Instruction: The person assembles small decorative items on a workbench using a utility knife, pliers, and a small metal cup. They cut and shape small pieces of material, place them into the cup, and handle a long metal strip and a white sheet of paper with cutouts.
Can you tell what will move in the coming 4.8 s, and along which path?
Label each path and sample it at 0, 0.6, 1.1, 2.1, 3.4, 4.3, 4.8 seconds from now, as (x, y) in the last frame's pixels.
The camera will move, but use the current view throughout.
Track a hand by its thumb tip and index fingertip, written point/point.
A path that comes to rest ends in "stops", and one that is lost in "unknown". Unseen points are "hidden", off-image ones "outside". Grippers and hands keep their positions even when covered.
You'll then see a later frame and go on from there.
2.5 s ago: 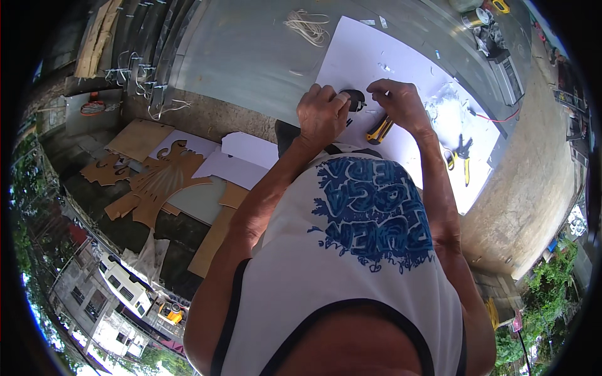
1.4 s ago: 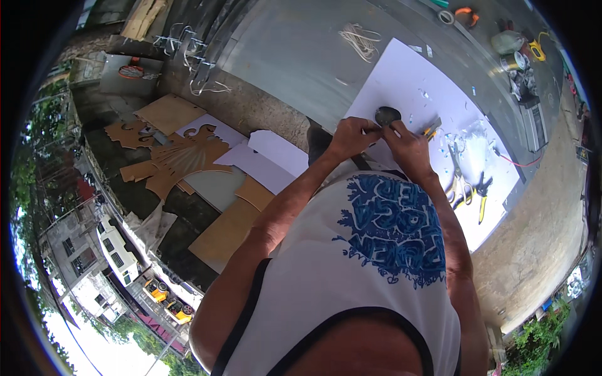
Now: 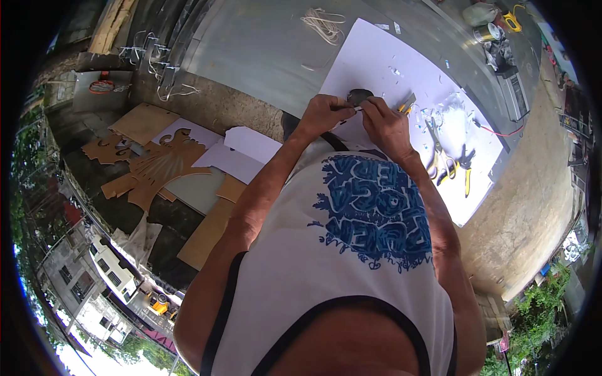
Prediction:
left hand: (352, 112)/(350, 109) (352, 111)/(350, 110) (354, 111)/(353, 116) (354, 106)/(352, 89) (369, 85)/(370, 83) (354, 118)/(358, 97) (353, 115)/(353, 103)
right hand: (367, 113)/(366, 107) (382, 102)/(385, 99) (371, 134)/(373, 124) (381, 106)/(381, 100) (383, 102)/(385, 100) (378, 106)/(376, 103) (375, 109)/(369, 100)

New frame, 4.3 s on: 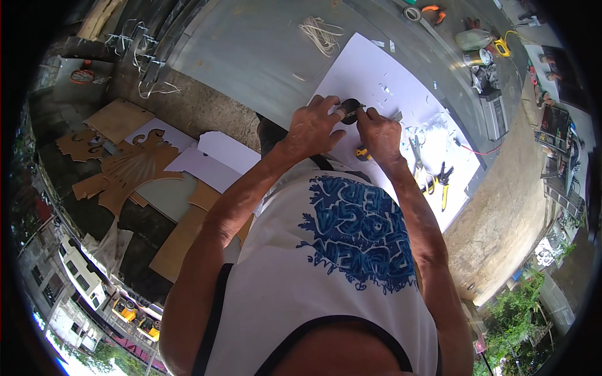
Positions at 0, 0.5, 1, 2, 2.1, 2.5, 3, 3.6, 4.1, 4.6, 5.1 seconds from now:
small dark metal cup with white wire: (350, 111) (344, 112) (346, 113) (344, 114) (344, 114) (344, 116) (344, 116) (344, 115) (344, 117) (343, 117) (339, 117)
left hand: (340, 132)/(346, 111) (338, 129)/(339, 117) (335, 132)/(341, 115) (337, 133)/(342, 121) (338, 132)/(343, 121) (337, 131)/(342, 121) (338, 130)/(340, 121) (337, 130)/(344, 119) (329, 127)/(335, 122) stops
right hand: (364, 122)/(362, 118) (361, 124)/(356, 115) (354, 124)/(357, 125) (352, 121)/(355, 122) (351, 122)/(354, 122) (357, 134)/(354, 115) (360, 126)/(361, 119) (357, 119)/(359, 115) stops

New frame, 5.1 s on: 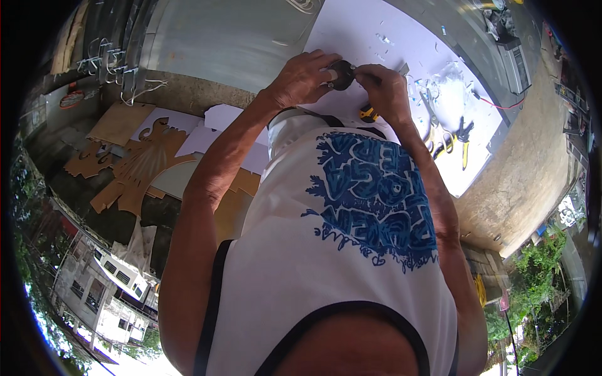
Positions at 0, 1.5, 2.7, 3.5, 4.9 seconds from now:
right hand: (362, 76)/(358, 70) (363, 77)/(358, 72) (361, 78)/(358, 73) (359, 79)/(358, 74) (366, 86)/(369, 78)

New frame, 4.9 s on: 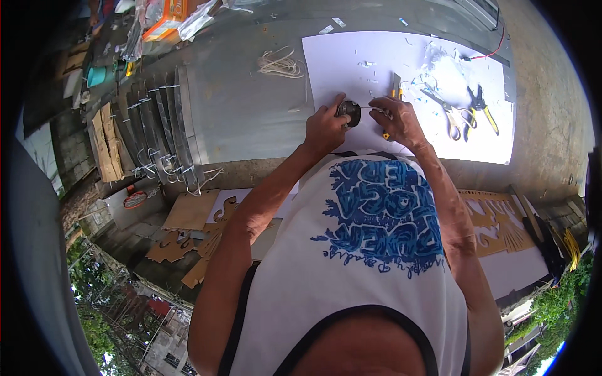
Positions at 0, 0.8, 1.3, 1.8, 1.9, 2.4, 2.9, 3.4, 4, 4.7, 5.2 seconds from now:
small dark metal cup with white wire: (349, 114) (350, 116) (319, 100) (264, 122) (265, 125) (270, 128) (245, 133) (205, 92) (198, 81) stops
bundle of white wires: (279, 64) (279, 64) (279, 64) (279, 64) (279, 64) (279, 64) (279, 64) (279, 64) (279, 64) (284, 59) (295, 29)
left hand: (345, 129)/(347, 118) (354, 129)/(361, 95) (336, 117)/(323, 84) (296, 123)/(273, 93) (294, 129)/(272, 97) (295, 135)/(274, 103) (277, 131)/(247, 111) (229, 87)/(203, 85) (232, 158)/(229, 156) (186, 176)/(192, 162) (238, 170)/(247, 164)
right hand: (374, 113)/(374, 105) (359, 275)/(365, 241) (276, 362)/outside (329, 141)/(290, 118) (322, 135)/(286, 117) (319, 136)/(287, 124) (282, 145)/(279, 118) (259, 100)/(252, 88) (279, 118)/(275, 113) (314, 66)/(291, 48) (304, 25)/(299, 22)

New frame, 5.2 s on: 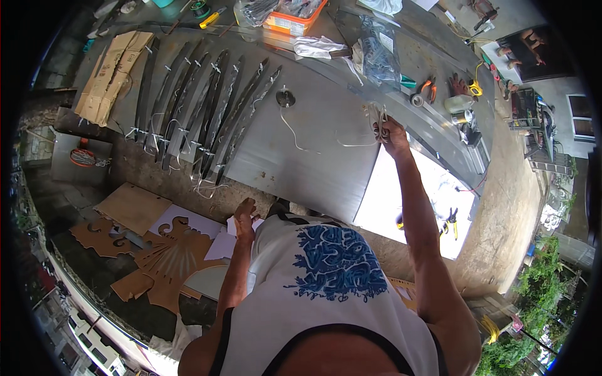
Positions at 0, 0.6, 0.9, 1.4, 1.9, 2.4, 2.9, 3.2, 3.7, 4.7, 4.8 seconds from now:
bundle of white wires: (378, 122) (375, 76) (364, 72) hidden hidden hidden hidden hidden hidden hidden hidden
yellow and black utility knife: (401, 221) (401, 221) (401, 221) (401, 221) (421, 218) (419, 198) (432, 174) (427, 162) (430, 103) stops
scissors with pale yellow handles: (440, 220) (440, 220) (440, 220) (440, 220) (440, 220) (440, 220) (440, 220) (440, 220) (440, 220) (447, 237) (445, 238)
left hand: (248, 200)/(248, 197) (265, 235)/(265, 235) (263, 248)/(264, 248) (253, 245)/(255, 245) (259, 231)/(257, 230) (256, 225)/(255, 228) (260, 234)/(260, 238) (262, 235)/(262, 239) (261, 230)/(260, 235) (257, 229)/(255, 234) (256, 231)/(255, 236)
right hand: (382, 123)/(377, 116) (392, 79)/(393, 78) (389, 73)/(389, 69) (382, 75)/(377, 69) (413, 219)/(424, 222) (422, 195)/(409, 200) (436, 167)/(425, 173) (428, 158)/(423, 161) (440, 142)/(441, 137) (448, 226)/(454, 230) (445, 226)/(449, 230)

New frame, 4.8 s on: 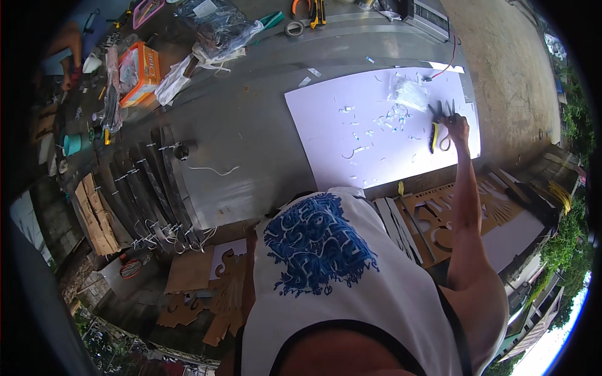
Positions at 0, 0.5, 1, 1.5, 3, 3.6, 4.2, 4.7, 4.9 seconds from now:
scissors with pale yellow handles: (445, 133) (434, 128) (308, 69) (259, 56) stops
yellow-handled wire stripper pliers: (437, 121) (420, 113) (284, 63) (248, 51) stops
lit LED module with red wire: (432, 78) (432, 78) (432, 78) (432, 78) (432, 78) (425, 77) (470, 58) hidden hidden
small white strip piece: (305, 82) (305, 82) (305, 82) (305, 82) (291, 91) (298, 84) (296, 84) (303, 85) (301, 86)
left hand: (264, 235)/(267, 239) (262, 227)/(264, 232) (266, 225)/(265, 237) (272, 233)/(274, 240) (296, 95)/(289, 90) (295, 90)/(292, 89) (287, 92)/(280, 87) (289, 94)/(287, 95) (288, 93)/(284, 94)
right hand: (441, 117)/(449, 118) (433, 111)/(431, 112) (295, 54)/(301, 56) (330, 49)/(325, 40) (314, 73)/(314, 70) (418, 80)/(420, 83) (465, 62)/(464, 60) (366, 57)/(365, 53) (352, 59)/(351, 56)

